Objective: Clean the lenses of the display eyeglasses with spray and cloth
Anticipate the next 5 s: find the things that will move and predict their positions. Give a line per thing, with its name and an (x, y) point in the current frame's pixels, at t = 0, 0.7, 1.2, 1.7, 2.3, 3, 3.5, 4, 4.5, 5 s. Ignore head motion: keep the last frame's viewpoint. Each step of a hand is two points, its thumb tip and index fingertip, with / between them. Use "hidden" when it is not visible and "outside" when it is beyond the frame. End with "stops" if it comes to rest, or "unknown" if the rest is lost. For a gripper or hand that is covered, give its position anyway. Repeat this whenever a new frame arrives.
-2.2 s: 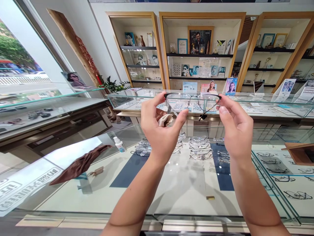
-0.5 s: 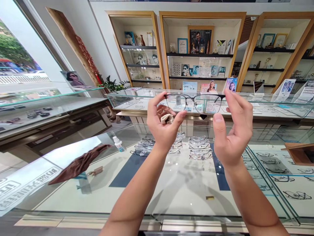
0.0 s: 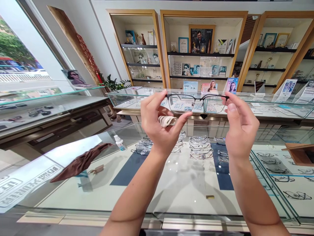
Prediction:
black half-rim eyeglasses: (198, 103) (200, 104) (202, 104) (202, 104) (201, 103) (199, 104) (199, 103) (201, 115) (209, 104) (227, 130)
cream lens cloth: (167, 121) (168, 121) (171, 120) (171, 120) (169, 117) (166, 118) (184, 133) (186, 144) (185, 147) (174, 123)
left hand: (192, 114)/(168, 92) (190, 117)/(170, 93) (194, 114)/(174, 92) (195, 111)/(176, 95) (193, 112)/(175, 94) (192, 111)/(173, 98) (184, 102)/(181, 104) (196, 113)/(200, 123) (204, 116)/(202, 126) (184, 130)/(182, 133)
right hand: (231, 105)/(222, 92) (232, 103)/(225, 100) (233, 101)/(224, 99) (231, 99)/(221, 103) (230, 99)/(222, 100) (225, 102)/(220, 103) (215, 110)/(211, 101) (198, 123)/(196, 110) (201, 119)/(205, 115) (227, 134)/(228, 135)

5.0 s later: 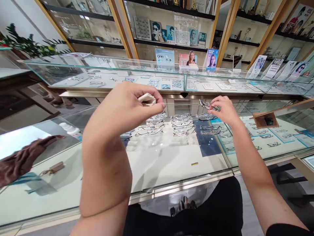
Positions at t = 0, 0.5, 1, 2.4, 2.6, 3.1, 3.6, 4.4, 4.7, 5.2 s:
black half-rim eyeglasses: (208, 106) (207, 117) (206, 117) hidden hidden hidden hidden hidden hidden hidden
dark thin-framed eyeglasses: hidden hidden hidden (207, 106) (208, 106) (209, 106) (211, 104) (209, 104) (206, 104) (193, 105)
cream lens cloth: (147, 99) (155, 104) (157, 102) (165, 110) (141, 119) hidden hidden hidden hidden (142, 136)
brown cloth: (22, 161) (22, 161) (22, 161) (22, 161) (22, 161) (35, 150) (92, 152) (158, 153) (87, 162) (43, 184)
left hand: (162, 106)/(160, 111) (165, 111)/(164, 115) (166, 110)/(165, 114) (178, 114)/(171, 119) (150, 123)/(143, 128) (56, 144)/(43, 157) unknown
right hand: (208, 110)/(209, 110) (210, 122)/(209, 124) (210, 121)/(209, 123) (213, 110)/(207, 108) (214, 109)/(207, 108) (214, 109)/(208, 108) (216, 108)/(211, 105) (213, 108)/(208, 105) (210, 109)/(204, 106) (201, 115)/(193, 106)

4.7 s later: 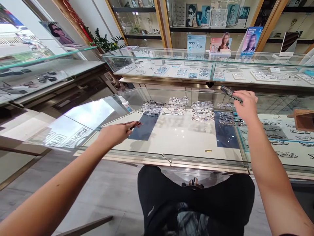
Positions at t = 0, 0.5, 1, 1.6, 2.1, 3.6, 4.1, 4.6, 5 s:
dark thin-framed eyeglasses: (231, 94) (216, 93) (198, 114) (205, 111) (209, 113) (219, 106) (229, 101) stops
cream lens cloth: hidden (168, 113) (192, 122) (194, 103) hidden hidden (194, 114) (198, 132) (177, 133)
brown cloth: (132, 125) (109, 132) stops
left hand: (138, 125)/(139, 123) (176, 106)/(173, 111) (207, 113)/(202, 118) (205, 112)/(198, 115) (198, 108)/(195, 111) (206, 116)/(205, 116) (201, 119)/(201, 113) (201, 132)/(203, 125) (186, 125)/(186, 121)
right hand: (235, 100)/(229, 96) (223, 104)/(217, 94) (210, 118)/(201, 110) (208, 111)/(207, 113) (210, 112)/(212, 115) (223, 103)/(219, 107) (233, 98)/(228, 103) (235, 97)/(233, 100) (235, 98)/(233, 101)

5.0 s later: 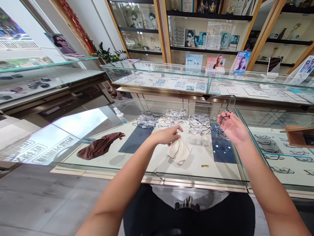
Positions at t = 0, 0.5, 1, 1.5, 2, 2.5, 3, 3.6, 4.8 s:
dark thin-framed eyeglasses: (226, 115) (232, 111) (234, 110) (206, 120) (200, 128) (200, 127) (204, 123) (208, 119) (209, 118)
cream lens cloth: (179, 151) (179, 151) (179, 151) (179, 151) (179, 151) (179, 151) (179, 151) (179, 151) (170, 154)
small white spray bottle: (120, 115) (120, 115) (127, 106) (174, 119) (183, 125) (187, 123) (180, 120) (118, 113) (117, 117)
left hand: (182, 138)/(182, 133) (128, 114)/(116, 108) (137, 103)/(137, 104) (165, 99)/(178, 121) (189, 116)/(185, 132) (192, 120)/(185, 134) (185, 118)/(179, 126) (125, 118)/(121, 114) (177, 141)/(177, 138)
right hand: (230, 113)/(228, 115) (236, 111)/(234, 114) (235, 111)/(234, 113) (204, 119)/(205, 121) (197, 128)/(199, 130) (200, 127)/(201, 130) (205, 122)/(205, 125) (210, 119)/(210, 120) (210, 119)/(210, 120)

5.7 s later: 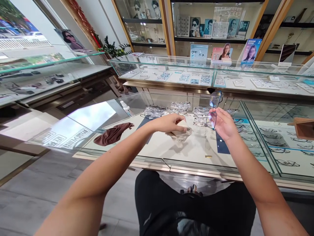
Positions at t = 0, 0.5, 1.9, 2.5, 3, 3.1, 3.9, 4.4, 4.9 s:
dark thin-framed eyeglasses: (214, 109) (214, 109) (224, 69) (222, 69) (221, 68) (222, 67) (220, 69) (215, 73) (217, 70)
cream lens cloth: (181, 133) (195, 155) (208, 91) (205, 94) (207, 87) (208, 87) (213, 85) (205, 86) (207, 83)
left hand: (188, 131)/(182, 129) (207, 142)/(203, 144) (212, 76)/(213, 90) (212, 95)/(211, 93) (213, 90)/(209, 82) (217, 91)/(208, 80) (225, 89)/(220, 87) (218, 80)/(213, 81) (213, 78)/(211, 92)
right hand: (215, 109)/(215, 111) (214, 108)/(214, 111) (224, 64)/(221, 72) (220, 67)/(219, 74) (218, 66)/(216, 74) (221, 64)/(217, 73) (223, 64)/(218, 74) (213, 70)/(213, 81) (216, 68)/(214, 78)

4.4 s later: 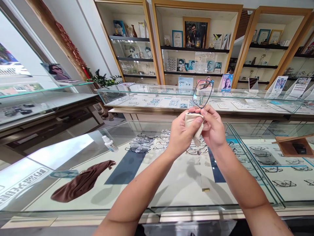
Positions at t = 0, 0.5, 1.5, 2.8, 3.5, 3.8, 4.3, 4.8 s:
dark thin-framed eyeglasses: (202, 108) (202, 106) (190, 111) (190, 115) (190, 114) (189, 114) (187, 118) (188, 124)
cream lens cloth: (194, 125) (195, 124) (185, 126) (180, 121) (183, 115) (183, 118) (178, 122) (179, 127)
left hand: (205, 115)/(200, 113) (200, 114)/(200, 123) (190, 109)/(183, 120) (178, 101)/(181, 113) (193, 111)/(189, 108) (193, 110)/(187, 113) (189, 110)/(181, 111) (189, 111)/(182, 114)
right hand: (199, 108)/(200, 115) (202, 105)/(201, 111) (190, 115)/(189, 118) (191, 116)/(188, 121) (189, 116)/(188, 119) (189, 115)/(187, 119) (186, 120)/(184, 124) (183, 129)/(186, 125)

